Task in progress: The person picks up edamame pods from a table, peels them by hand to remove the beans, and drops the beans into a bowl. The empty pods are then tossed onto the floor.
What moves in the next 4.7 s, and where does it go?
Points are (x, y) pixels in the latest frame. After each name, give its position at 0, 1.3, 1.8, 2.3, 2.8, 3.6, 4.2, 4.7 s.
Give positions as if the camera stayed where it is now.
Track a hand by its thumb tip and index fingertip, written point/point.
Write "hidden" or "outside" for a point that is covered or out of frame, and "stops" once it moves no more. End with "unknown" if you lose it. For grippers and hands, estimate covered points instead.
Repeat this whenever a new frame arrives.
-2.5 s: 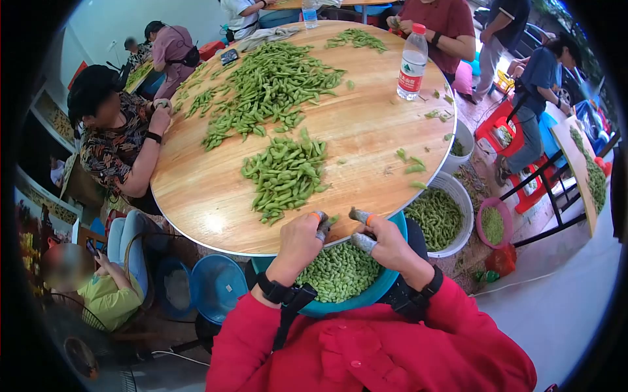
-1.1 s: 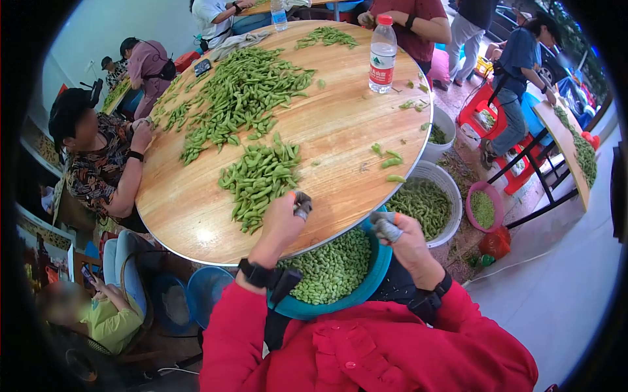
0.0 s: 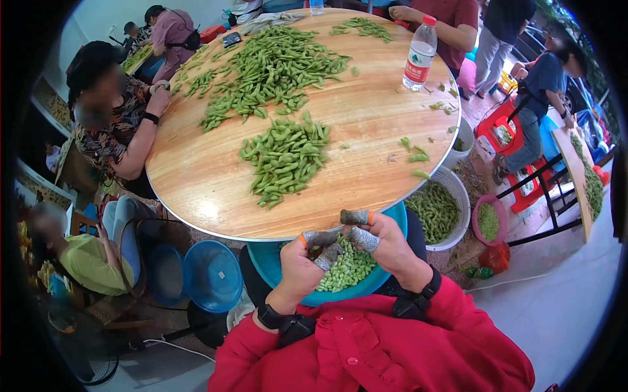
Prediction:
green edamame pod: (341, 233) (350, 242) (351, 243) (344, 244) (341, 246) (336, 243) (339, 246) (415, 206)
left hand: (338, 248)/(332, 237) (336, 259)/(338, 247) (335, 263)/(339, 253) (343, 256)/(338, 243) (335, 252)/(337, 247) (332, 250)/(335, 250) (333, 254)/(340, 248) (327, 248)/(331, 247)
right hand: (350, 231)/(342, 226) (356, 240)/(354, 245) (354, 242)/(355, 247) (351, 245)/(345, 243) (346, 247)/(346, 247) (348, 246)/(348, 247) (346, 252)/(345, 251) (422, 217)/(422, 210)

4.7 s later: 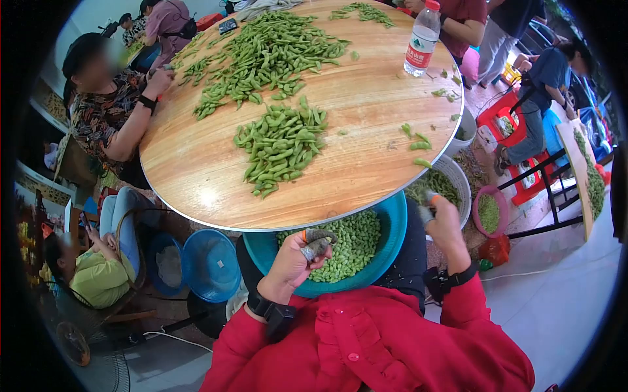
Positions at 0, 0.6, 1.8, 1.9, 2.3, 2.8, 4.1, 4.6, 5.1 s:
green edamame pod: hidden hidden hidden (250, 191) (246, 204) (282, 232) (327, 230) (327, 230) (333, 229)
left hand: (323, 240)/(327, 238) (338, 249)/(335, 246) (258, 201)/(253, 193) (257, 197)/(251, 191) (253, 204)/(247, 203) (285, 227)/(277, 220) (327, 236)/(316, 217) (328, 237)/(317, 221) (331, 238)/(327, 229)
right hand: (423, 208)/(423, 200) (350, 248)/(348, 242) (455, 212)/(453, 208) (451, 210)/(450, 209) (445, 207)/(444, 207) (445, 209)/(444, 206) (335, 237)/(330, 235) (330, 238)/(320, 235) (338, 235)/(330, 232)

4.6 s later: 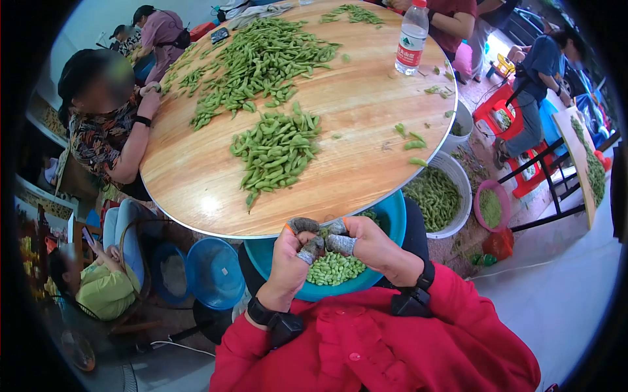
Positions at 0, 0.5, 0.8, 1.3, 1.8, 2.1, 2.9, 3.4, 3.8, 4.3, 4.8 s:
green edamame pod: hidden hidden hidden hidden hidden (253, 196) (327, 229) (336, 237) (338, 236) (339, 237) (332, 238)
left hand: (324, 240)/(314, 225) (328, 242)/(324, 233) (323, 242)/(321, 236) (258, 198)/(250, 189) (248, 196)/(246, 187) (245, 190)/(241, 179) (324, 238)/(326, 234) (333, 247)/(333, 231) (331, 248)/(329, 237) (333, 250)/(331, 240) (318, 235)/(326, 238)
right hand: (326, 242)/(317, 239) (335, 238)/(327, 236) (334, 240)/(325, 235) (454, 205)/(453, 196) (377, 213)/(372, 203) (348, 226)/(342, 212) (356, 238)/(345, 232) (348, 237)/(339, 232) (347, 236)/(343, 243) (344, 236)/(339, 238) (345, 237)/(335, 234)

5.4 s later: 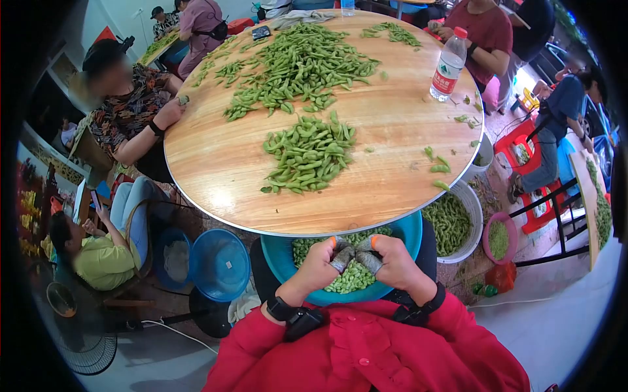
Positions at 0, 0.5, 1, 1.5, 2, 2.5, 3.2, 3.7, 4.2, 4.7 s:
green edamame pod: hidden hidden hidden hidden hidden (288, 186) (350, 233) (351, 233) (351, 231) (348, 237)
left hand: (350, 254)/(350, 252) (355, 255)/(355, 245) (344, 251)/(346, 241) (345, 252)/(347, 240) (338, 251)/(341, 237) (282, 189)/(280, 183) (342, 245)/(346, 242) (352, 250)/(345, 240) (340, 237)/(346, 240) (348, 242)/(346, 233)
right hand: (363, 257)/(365, 254) (363, 248)/(360, 242) (367, 244)/(364, 242) (354, 254)/(353, 250) (457, 223)/(462, 212) (437, 228)/(434, 222) (360, 235)/(352, 239) (360, 233)/(355, 237) (363, 239)/(355, 238) (357, 244)/(354, 240)

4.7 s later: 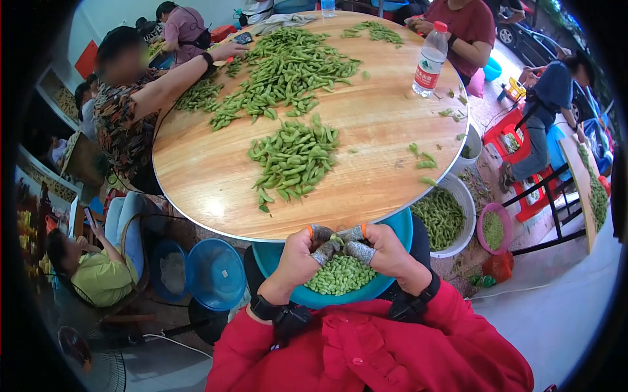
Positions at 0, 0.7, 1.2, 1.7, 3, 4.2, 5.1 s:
green edamame pod: (336, 239) (334, 249) (336, 257) (343, 250) (343, 250) (345, 250) hidden
left hand: (336, 245)/(334, 235) (340, 256)/(340, 242) (344, 264)/(350, 253) (344, 257)/(337, 246) (339, 259)/(340, 245) (344, 258)/(345, 250) (301, 212)/(300, 204)
right hand: (345, 246)/(341, 242) (351, 242)/(344, 234) (355, 253)/(347, 251) (354, 248)/(346, 243) (352, 247)/(350, 243) (351, 253)/(351, 252) (463, 223)/(463, 216)

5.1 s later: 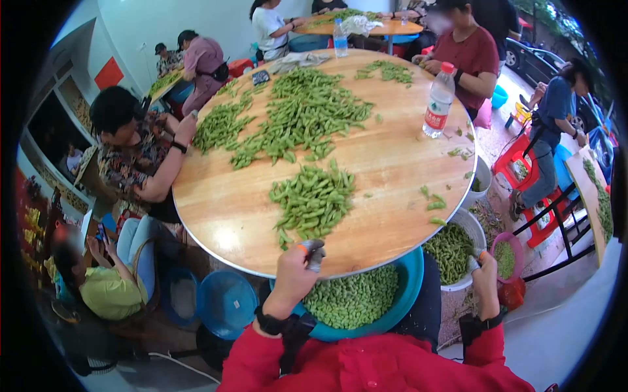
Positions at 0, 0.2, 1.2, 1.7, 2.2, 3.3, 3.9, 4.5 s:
green edamame pod: hidden hidden hidden hidden (300, 211) (367, 283) (369, 288) (363, 286)
left hand: (320, 253)/(319, 246) (314, 272)/(308, 257) (342, 306)/(348, 294) (318, 223)/(314, 211) (304, 212)/(302, 203) (358, 299)/(355, 284) (355, 310)/(353, 296) (362, 302)/(352, 295)
right hand: (471, 258)/(471, 251) (455, 248)/(456, 240) (393, 216)/(393, 208) (395, 216)/(394, 208) (398, 217)/(399, 214) (371, 288)/(362, 282) (375, 297)/(367, 296) (367, 291)/(363, 290)

